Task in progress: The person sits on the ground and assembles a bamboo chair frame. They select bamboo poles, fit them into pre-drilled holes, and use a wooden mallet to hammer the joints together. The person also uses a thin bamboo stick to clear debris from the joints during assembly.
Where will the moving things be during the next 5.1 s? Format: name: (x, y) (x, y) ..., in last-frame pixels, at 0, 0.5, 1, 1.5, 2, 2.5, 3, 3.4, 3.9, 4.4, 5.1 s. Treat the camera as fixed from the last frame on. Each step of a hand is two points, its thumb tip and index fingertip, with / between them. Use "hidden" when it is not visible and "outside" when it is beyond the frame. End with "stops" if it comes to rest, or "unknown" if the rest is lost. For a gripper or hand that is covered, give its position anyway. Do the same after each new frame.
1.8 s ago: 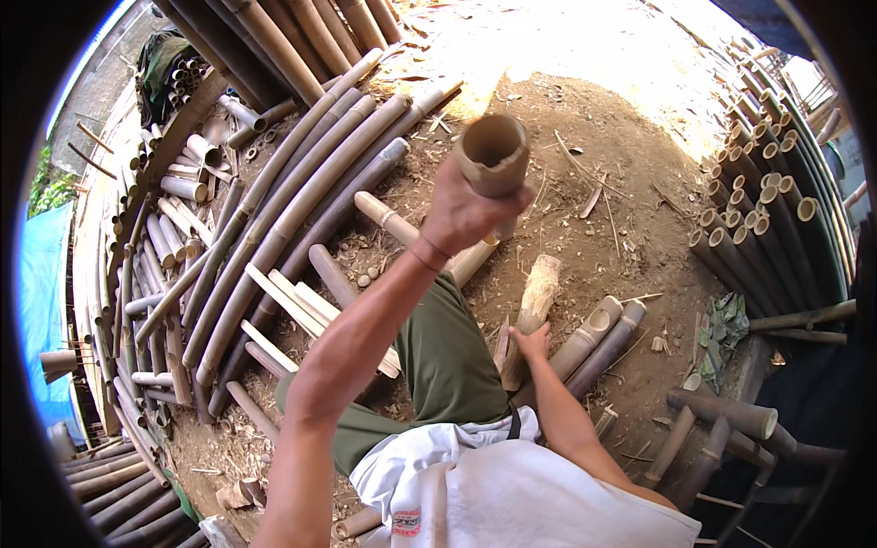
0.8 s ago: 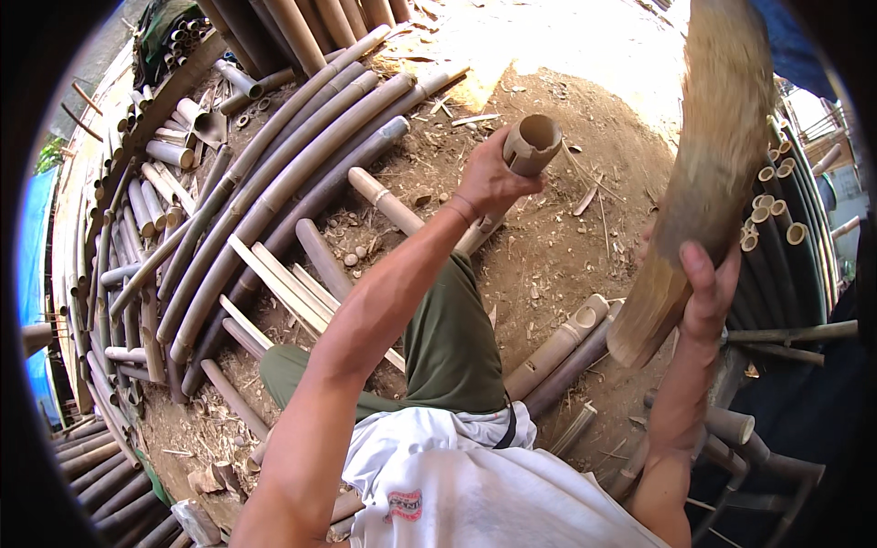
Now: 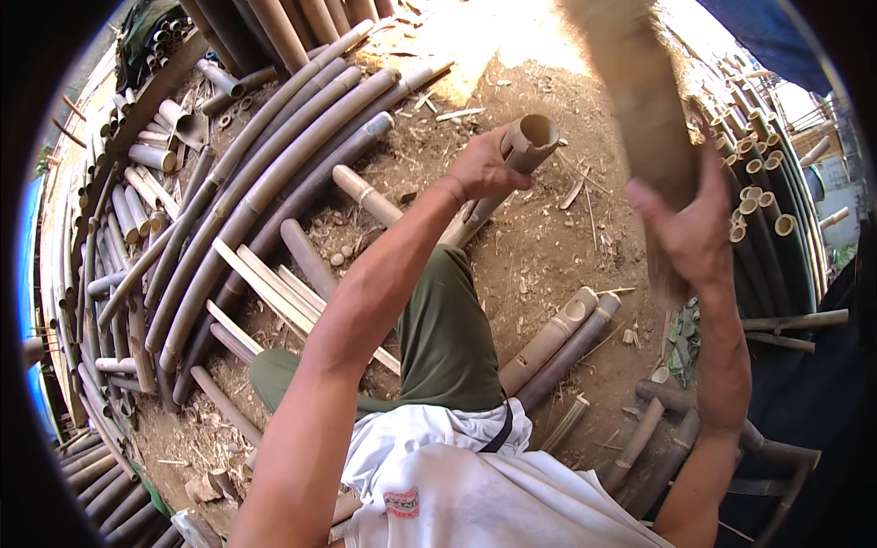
thick wooden mallet with frayed head: (647, 123) (681, 147) (597, 151) (586, 178) (514, 303) (514, 303) (514, 303) (514, 303) (535, 252) (218, 465) (124, 524)
split tapered bamboo tube: (563, 426) (563, 426) (563, 426) (563, 426) (563, 426) (583, 382) (310, 311) (150, 504) (207, 509) (210, 520) (208, 510)
left hand: (532, 187)/(534, 134) (537, 183)/(538, 156) (519, 178)/(522, 147) (510, 174)/(512, 151) (382, 193)/(380, 178) (315, 286)/(322, 267) (133, 363)/(148, 310) (129, 507)/(124, 518) (192, 507)/(187, 514) (192, 521)/(190, 529) (191, 506)/(188, 515)
right hand: (633, 185)/(691, 121) (628, 212)/(690, 157) (605, 216)/(652, 146) (582, 253)/(627, 181) (550, 353)/(575, 348) (580, 373)/(599, 347) (547, 266)/(555, 185) (508, 312)/(524, 310) (539, 222)/(539, 214) (307, 284)/(281, 199) (197, 503)/(159, 422)

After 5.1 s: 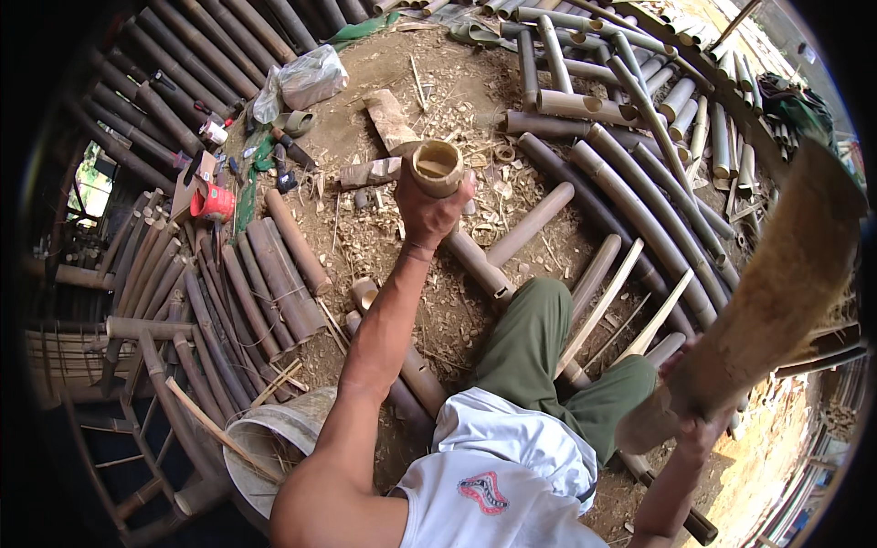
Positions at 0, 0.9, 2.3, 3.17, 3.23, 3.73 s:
thick wooden mallet with frayed head: (761, 301) (475, 95) (554, 149) (670, 485) stops
split tapered bamboo tube: (440, 189) (429, 170) (440, 175) stops
flat pale bamboo slat: (600, 306) (600, 306) (600, 306) (584, 286) (587, 290) (620, 360)
left hand: (471, 177)/(442, 153) (460, 159)/(430, 136) (455, 148)/(418, 126) (558, 338)/(550, 323) (564, 336)/(557, 324) (616, 341)/(623, 370)
right hand: (678, 421)/(707, 335) (529, 136)/(485, 65) (581, 203)/(573, 122) (630, 487)/(657, 485) (631, 487)/(657, 484) (638, 492)/(656, 488)

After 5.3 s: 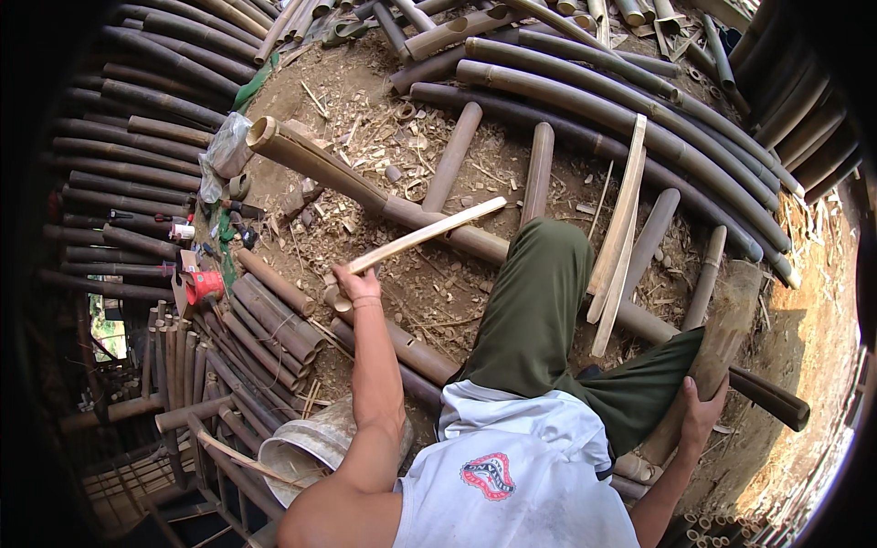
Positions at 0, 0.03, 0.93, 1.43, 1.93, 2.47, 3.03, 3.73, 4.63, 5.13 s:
thick wooden mallet with frayed head: (714, 356) (712, 350) (718, 432) (736, 496) (759, 388) (737, 300) (546, 42) outside (438, 10) (397, 134)
flat pale bamboo slat: (425, 234) (417, 239) (682, 157) (808, 249) (409, 177) (359, 212) (366, 196) (377, 189) (386, 185) (388, 195)
left hand: (331, 265)/(343, 257) (335, 274)/(347, 268) (544, 79)/(553, 49) (836, 223)/(824, 213) (341, 135)/(364, 172) (299, 190)/(336, 203) (362, 150)/(382, 167) (393, 141)/(397, 154) (405, 151)/(405, 156) (422, 155)/(411, 154)
right hand: (689, 377)/(723, 365) (688, 375)/(722, 361) (689, 446)/(713, 440) (692, 516)/(715, 488) (727, 437)/(733, 395) (697, 395)/(711, 333) (543, 160)/outside (386, 58)/outside (402, 104)/outside (490, 191)/(424, 74)

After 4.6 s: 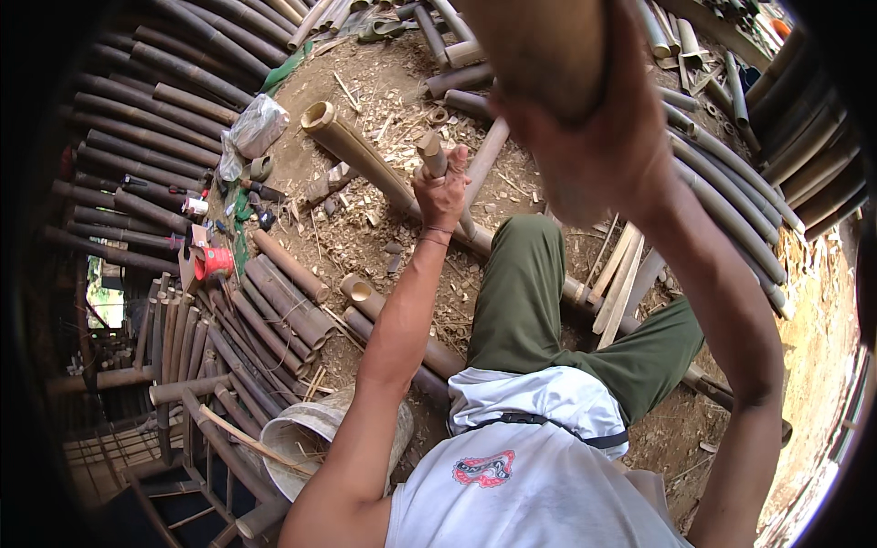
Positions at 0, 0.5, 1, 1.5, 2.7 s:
thick wooden mallet with frayed head: (545, 55) (477, 139) (505, 61) (742, 297) (707, 396)
flat pale bamboo slat: (617, 255) (617, 255) (617, 255) (617, 255) (742, 230)
left hand: (459, 154)/(455, 159) (472, 160)/(461, 157) (461, 154)/(457, 158) (506, 280)/(496, 261) (661, 175)/(686, 205)
right hand: (502, 119)/(530, 2) (545, 198)/(509, 95) (573, 171)/(558, 54) (713, 331)/(746, 299) (691, 411)/(708, 398)

